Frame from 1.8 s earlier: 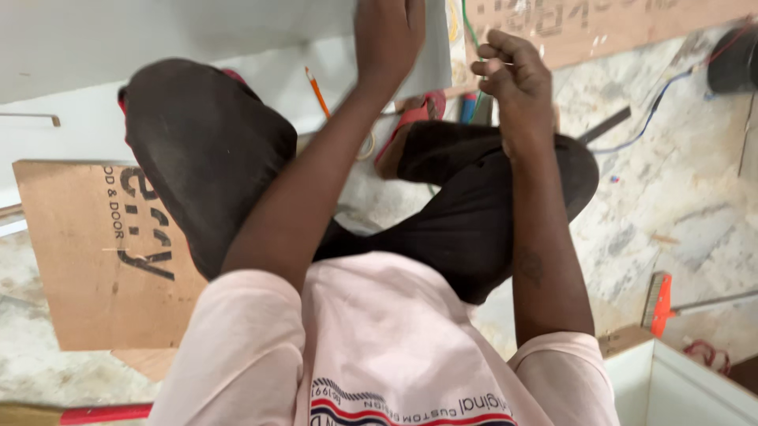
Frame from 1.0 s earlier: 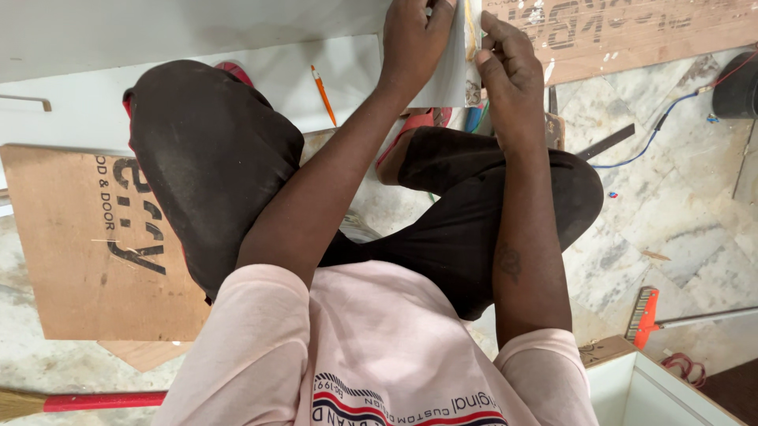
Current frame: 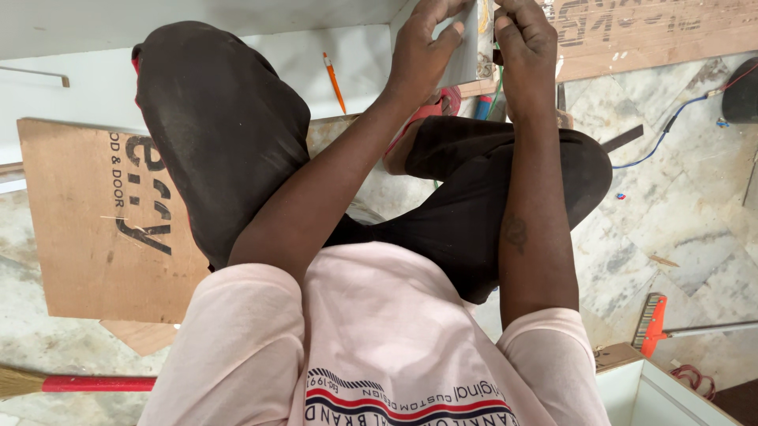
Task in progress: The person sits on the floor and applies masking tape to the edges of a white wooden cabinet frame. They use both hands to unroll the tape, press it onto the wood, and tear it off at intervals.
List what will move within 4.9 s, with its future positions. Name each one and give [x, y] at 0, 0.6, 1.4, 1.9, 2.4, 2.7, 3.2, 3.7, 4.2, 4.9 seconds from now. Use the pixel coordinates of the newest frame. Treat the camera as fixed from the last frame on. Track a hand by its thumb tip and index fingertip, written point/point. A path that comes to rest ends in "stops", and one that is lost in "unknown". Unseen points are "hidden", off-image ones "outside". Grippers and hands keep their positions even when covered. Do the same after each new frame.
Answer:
strip of off-white edge tape: [484, 30] [485, 37] [486, 53] [480, 54] [478, 58] [481, 58] [475, 62] [479, 67] [490, 73] [486, 75]
left hand: [458, 28]/outside [455, 73]/[472, 35] [453, 128]/[473, 96] [471, 160]/[489, 107] [424, 129]/[464, 98] [411, 115]/[476, 90] [410, 140]/[447, 95] [447, 80]/[455, 53] [478, 66]/[468, 45] [472, 69]/[465, 59]
right hand: [501, 20]/[491, 6] [504, 16]/[490, 22] [510, 25]/[503, 50] [514, 92]/[506, 69] [503, 98]/[498, 79] [497, 101]/[490, 81] [491, 105]/[481, 87] [492, 98]/[492, 83] [490, 93]/[501, 83] [477, 97]/[490, 88]

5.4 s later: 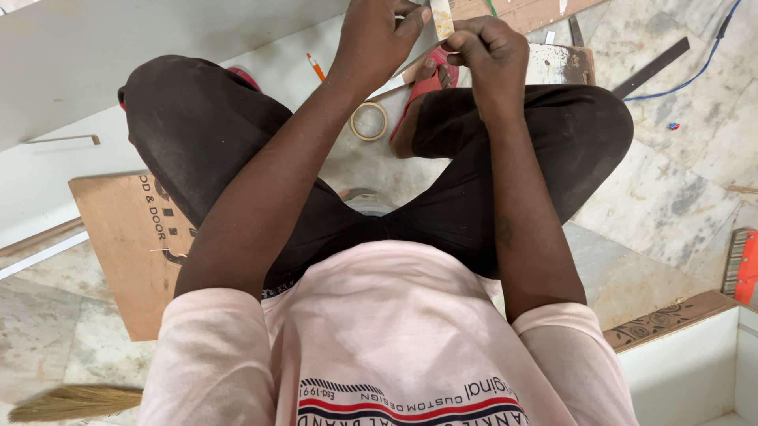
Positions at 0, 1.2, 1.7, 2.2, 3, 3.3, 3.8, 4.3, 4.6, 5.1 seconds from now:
strip of off-white edge tape: [442, 18] outside [429, 3] [427, 6] outside outside outside outside outside outside
left hand: [425, 14]/[416, 7] [423, 12]/[417, 22] [424, 15]/[413, 24] [425, 19]/[412, 29] [407, 0]/outside [423, 2]/outside [421, 6]/outside [422, 17]/outside [430, 46]/outside [432, 57]/outside
right hand: [456, 32]/[454, 30] outside outside [427, 3]/outside [436, 6]/outside [438, 11]/outside [430, 9]/outside [434, 3]/outside outside outside

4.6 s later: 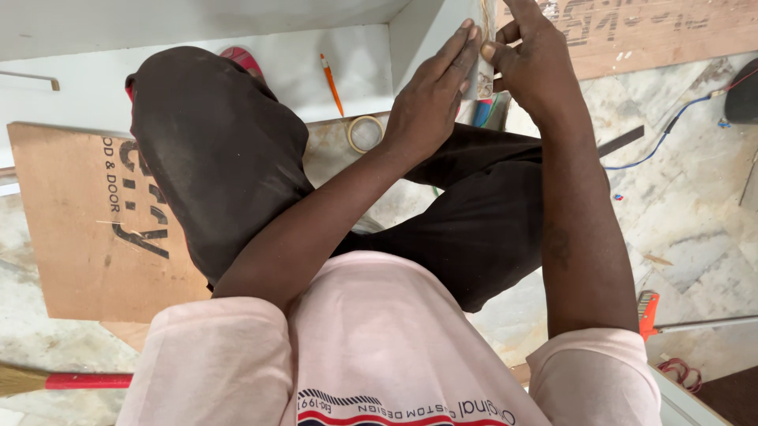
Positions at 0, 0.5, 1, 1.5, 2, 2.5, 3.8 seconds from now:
left hand: [458, 93]/[476, 34] [458, 105]/[473, 54] [465, 54]/[467, 4] [467, 1]/outside outside [455, 3]/outside outside

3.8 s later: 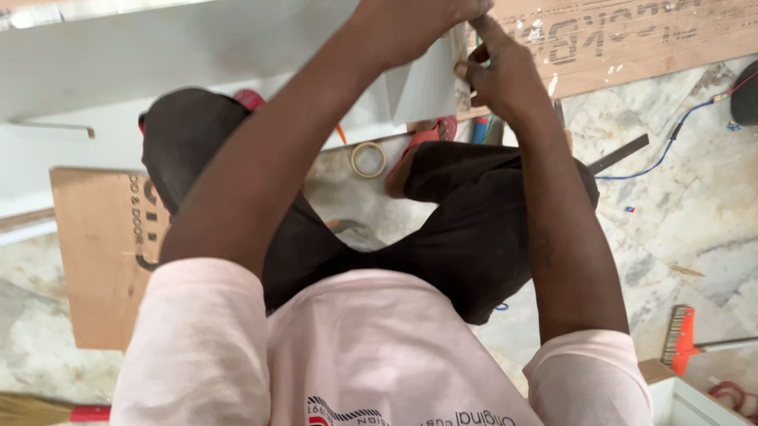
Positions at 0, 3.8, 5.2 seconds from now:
strip of off-white edge tape: [459, 50] [436, 48] [431, 31]
left hand: [466, 16]/[474, 6] [432, 18]/[410, 10] outside
right hand: [460, 67]/[469, 5] [439, 72]/[444, 59] [438, 89]/[452, 59]

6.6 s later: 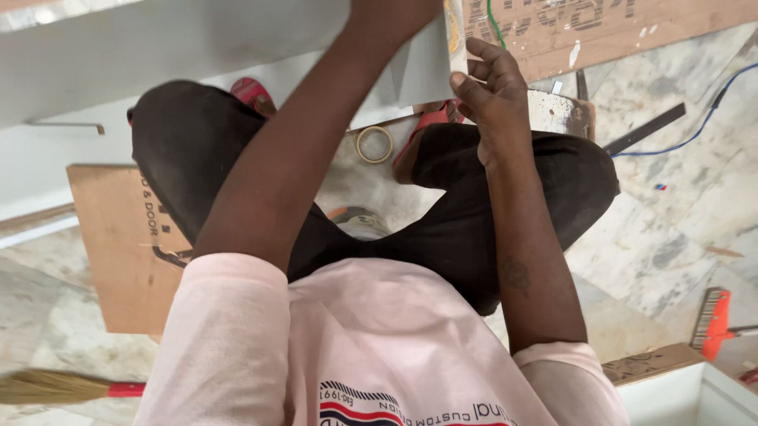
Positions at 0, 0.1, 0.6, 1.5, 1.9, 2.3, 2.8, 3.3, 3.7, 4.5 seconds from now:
strip of off-white edge tape: [455, 33] [457, 32] [454, 36] [458, 30] outside [462, 7] [464, 8] [468, 9] outside [476, 2]
left hand: [448, 13]/[428, 11] [452, 16]/outside outside/[433, 12] [457, 8]/[427, 22] [462, 8]/[429, 20] outside/[431, 4] outside/[428, 1] outside [472, 60]/[444, 63] [485, 71]/[459, 63]
right hand: [455, 76]/[472, 41] [454, 75]/[470, 44] [451, 75]/[467, 45] [456, 76]/[472, 43] [459, 72]/[474, 37] [464, 70]/[476, 40] [467, 74]/[473, 52] [470, 69]/[479, 52] outside outside

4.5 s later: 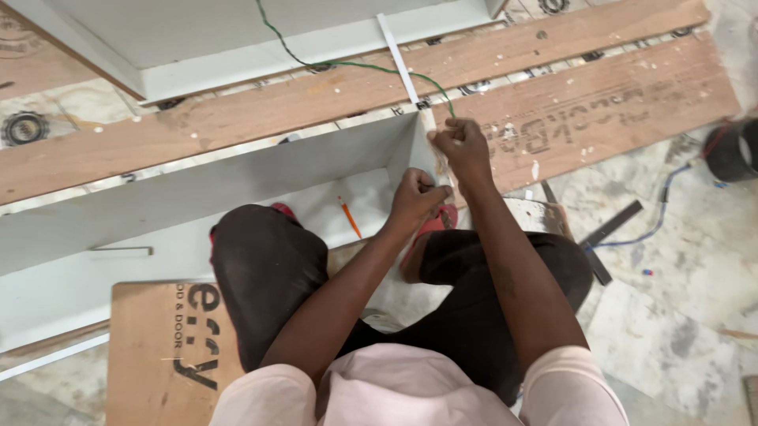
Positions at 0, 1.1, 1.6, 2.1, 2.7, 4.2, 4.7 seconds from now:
left hand: [449, 187]/[429, 183] [421, 169]/[422, 160] [424, 195]/[422, 183] [433, 144]/[418, 152] [411, 146]/[411, 162] [439, 148]/[418, 145] [443, 154]/[422, 149]
right hand: [434, 134]/[448, 123] [457, 147]/[455, 139] [437, 178]/[448, 158] [435, 135]/[436, 134] [439, 140]/[440, 139] [426, 111]/[439, 95] [427, 108]/[445, 96]

